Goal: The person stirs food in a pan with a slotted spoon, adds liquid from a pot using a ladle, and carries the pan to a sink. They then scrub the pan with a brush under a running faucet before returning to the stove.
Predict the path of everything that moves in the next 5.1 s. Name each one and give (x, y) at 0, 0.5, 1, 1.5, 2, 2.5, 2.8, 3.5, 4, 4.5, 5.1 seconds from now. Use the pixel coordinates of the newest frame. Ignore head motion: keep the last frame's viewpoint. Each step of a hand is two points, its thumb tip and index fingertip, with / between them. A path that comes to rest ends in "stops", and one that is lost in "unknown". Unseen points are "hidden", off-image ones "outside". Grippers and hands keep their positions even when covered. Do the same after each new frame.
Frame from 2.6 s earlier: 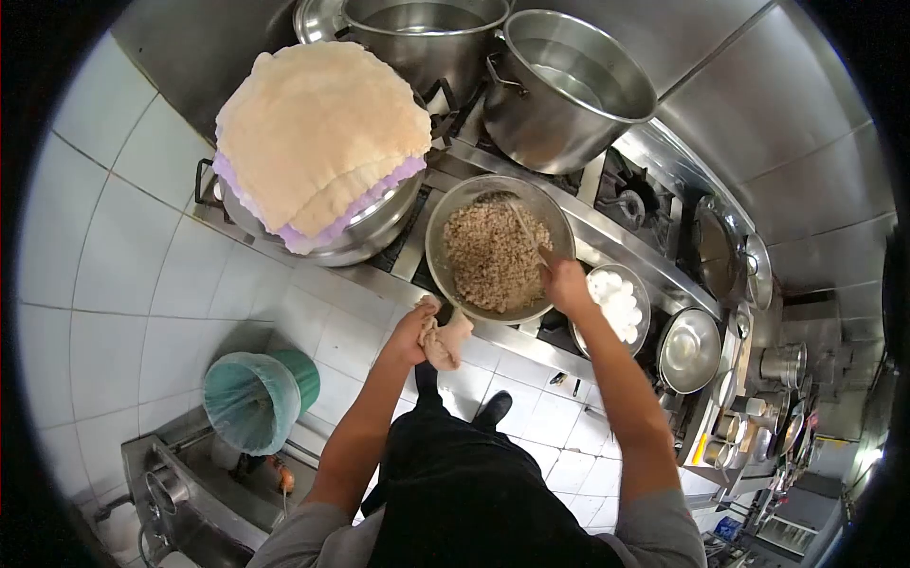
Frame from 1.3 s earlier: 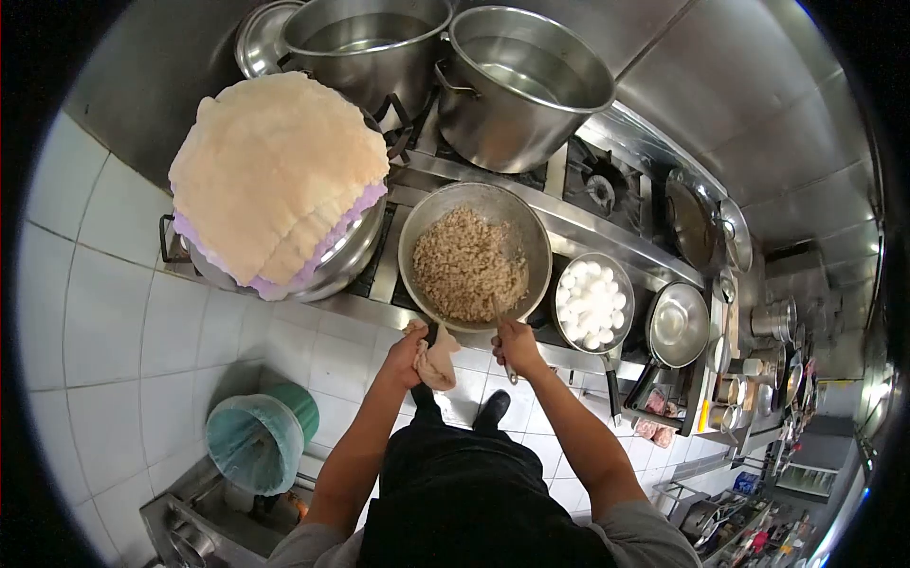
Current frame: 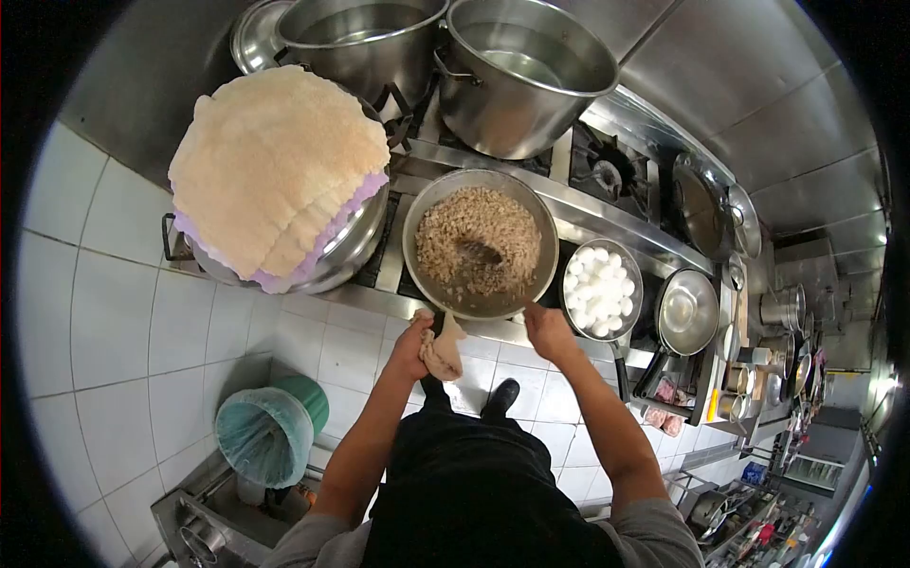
metal slotted spoon: (505, 278) (514, 258) (500, 260) (481, 288) (494, 237) (469, 264) (536, 220) (526, 285) (539, 246) (530, 259) (514, 286)
right hand: (527, 315)/(523, 301) (532, 304)/(525, 296) (522, 306)/(518, 297) (504, 318)/(500, 310) (518, 275)/(515, 267) (505, 300)/(498, 282) (559, 266)/(554, 247) (518, 326)/(517, 317) (551, 288)/(549, 276) (554, 304)/(550, 286) (522, 329)/(517, 313)

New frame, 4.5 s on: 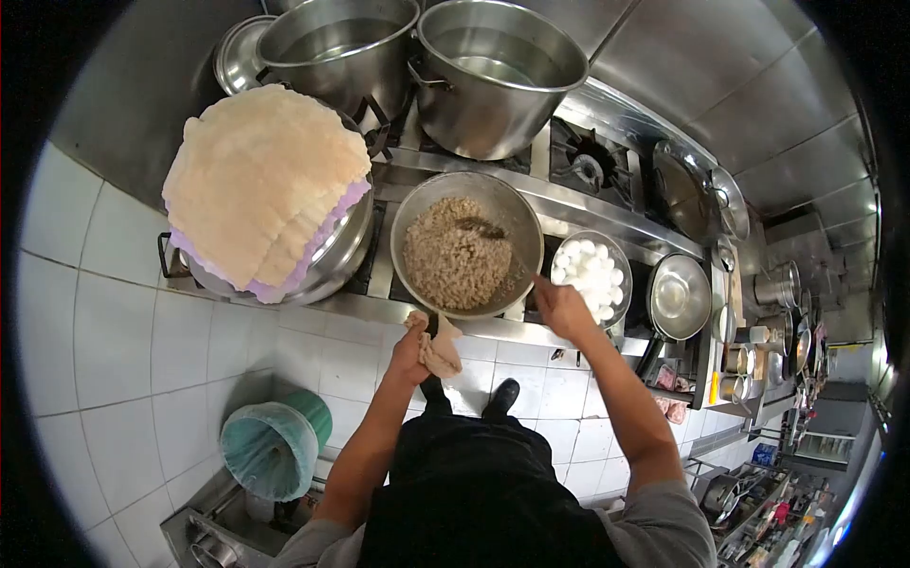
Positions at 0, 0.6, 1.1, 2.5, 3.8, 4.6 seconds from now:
metal slotted spoon: (513, 254) (500, 281) (483, 284) (503, 257) (511, 252) (494, 227)
right hand: (540, 296)/(535, 278) (510, 322)/(505, 307) (503, 313)/(498, 298) (522, 289)/(519, 280) (533, 308)/(531, 289) (514, 267)/(512, 247)

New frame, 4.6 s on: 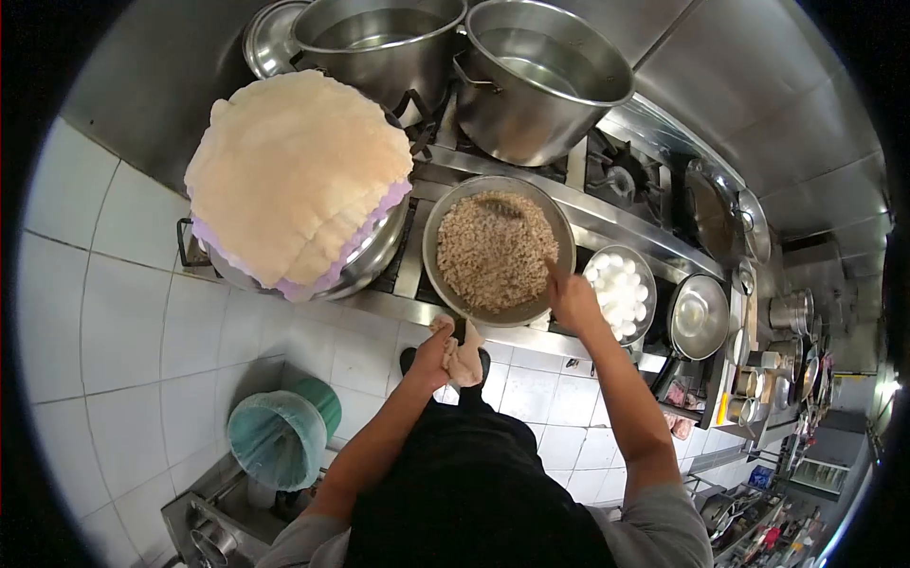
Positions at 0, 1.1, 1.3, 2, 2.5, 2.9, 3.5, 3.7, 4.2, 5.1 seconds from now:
metal slotted spoon: (533, 239) (554, 290) (525, 311) (526, 319) (561, 269) (559, 259) (550, 237) (523, 252) (540, 282) (572, 268)
right hand: (551, 280)/(549, 260) (591, 344)/(585, 328) (546, 344)/(542, 326) (557, 351)/(552, 339) (588, 311)/(582, 298) (567, 303)/(566, 288) (558, 270)/(555, 258) (550, 288)/(544, 276) (561, 324)/(559, 304) (571, 305)/(575, 291)

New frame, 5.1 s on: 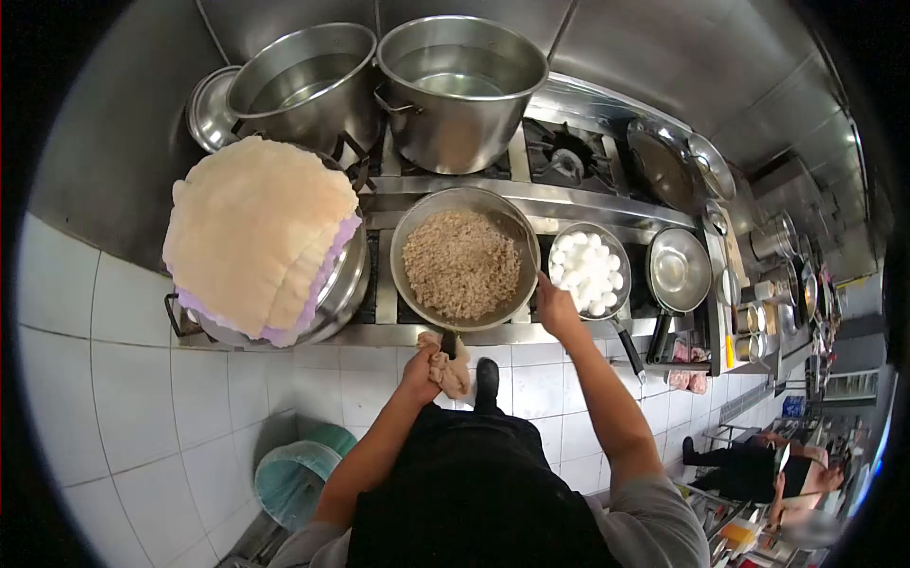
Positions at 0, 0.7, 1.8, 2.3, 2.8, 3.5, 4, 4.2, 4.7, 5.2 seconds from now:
metal slotted spoon: (532, 256) (483, 299) (459, 291) (554, 261) (502, 291) (763, 310) (749, 285) (744, 281) stops
long steel ladle with wooden handle: (724, 247) (724, 247) (724, 247) (724, 247) (724, 247) (724, 247) (724, 247) (724, 247) (728, 267) (732, 260)
beige cloth rag: (448, 366) (449, 367) (405, 402) (426, 431) (446, 449) hidden hidden hidden hidden hidden
left hand: (437, 345)/(448, 342) (441, 343)/(443, 347) (393, 383)/(409, 381) (408, 416)/(421, 408) (444, 447)/(445, 436) (487, 450)/(484, 452) (552, 462)/(545, 465) (565, 465)/(558, 468) (570, 468)/(563, 469) (568, 475)/(563, 475)
right hand: (540, 291)/(540, 277) (505, 332)/(501, 315) (483, 341)/(481, 323) (566, 323)/(562, 303) (517, 337)/(513, 321) (750, 341)/(753, 332) (743, 309)/(745, 302) (739, 303)/(741, 296) stops

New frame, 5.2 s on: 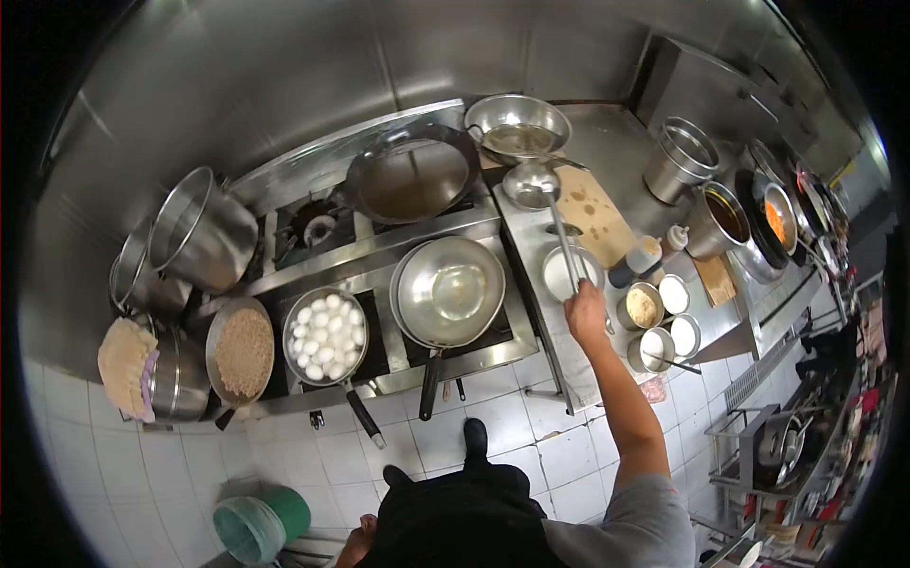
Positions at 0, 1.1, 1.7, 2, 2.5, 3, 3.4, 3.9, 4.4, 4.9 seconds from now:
long steel ladle with wooden handle: (560, 234) (196, 209) (175, 230) (158, 233) (186, 329) (230, 346) (222, 351) (200, 342) (154, 254) (171, 235)
beige cloth rag: hidden hidden (326, 526) (325, 531) (323, 531) (320, 537) (317, 533) (321, 529) (304, 527) (311, 532)
left hand: (378, 533)/(378, 532) (352, 541)/(347, 538) (334, 535)/(325, 527) (334, 542)/(325, 532) (328, 533)/(326, 525) (323, 548)/(323, 527) (324, 544)/(324, 525) (320, 531)/(319, 516) (307, 542)/(310, 526) (316, 542)/(315, 527)
right hand: (572, 299)/(580, 283) (197, 237)/(199, 229) (157, 241)/(156, 246) (134, 244)/(135, 252) (164, 336)/(169, 340) (227, 374)/(235, 358) (221, 370)/(226, 371) (189, 352)/(194, 355) (138, 267)/(143, 275) (182, 282)/(175, 258)

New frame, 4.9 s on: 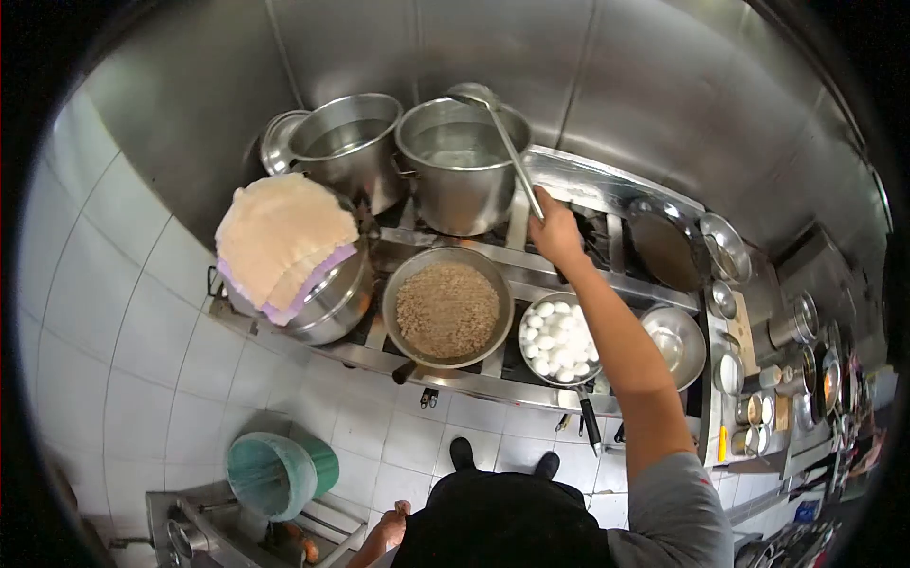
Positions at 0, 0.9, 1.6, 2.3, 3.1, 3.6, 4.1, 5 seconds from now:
metal slotted spoon: hidden hidden (739, 370) (738, 341) (466, 306) (445, 310) (459, 322) (464, 308)
long steel ladle with wooden handle: (512, 153) (736, 347) (729, 354) hidden hidden hidden hidden hidden
beige cloth rag: (400, 517) hidden hidden (455, 501) (412, 392) stops
left hand: (402, 529)/(408, 512) (478, 541)/(473, 530) (487, 548)/(477, 540) (431, 490)/(438, 488) (386, 368)/(399, 367) (383, 366)/(397, 364) (391, 367)/(401, 366) (396, 362)/(408, 362)
right hand: (536, 217)/(539, 188) (732, 387)/(740, 369) (740, 397)/(747, 388) (736, 380)/(738, 368) (493, 332)/(490, 323) (484, 329)/(474, 315) (498, 349)/(489, 331) (495, 341)/(489, 326)

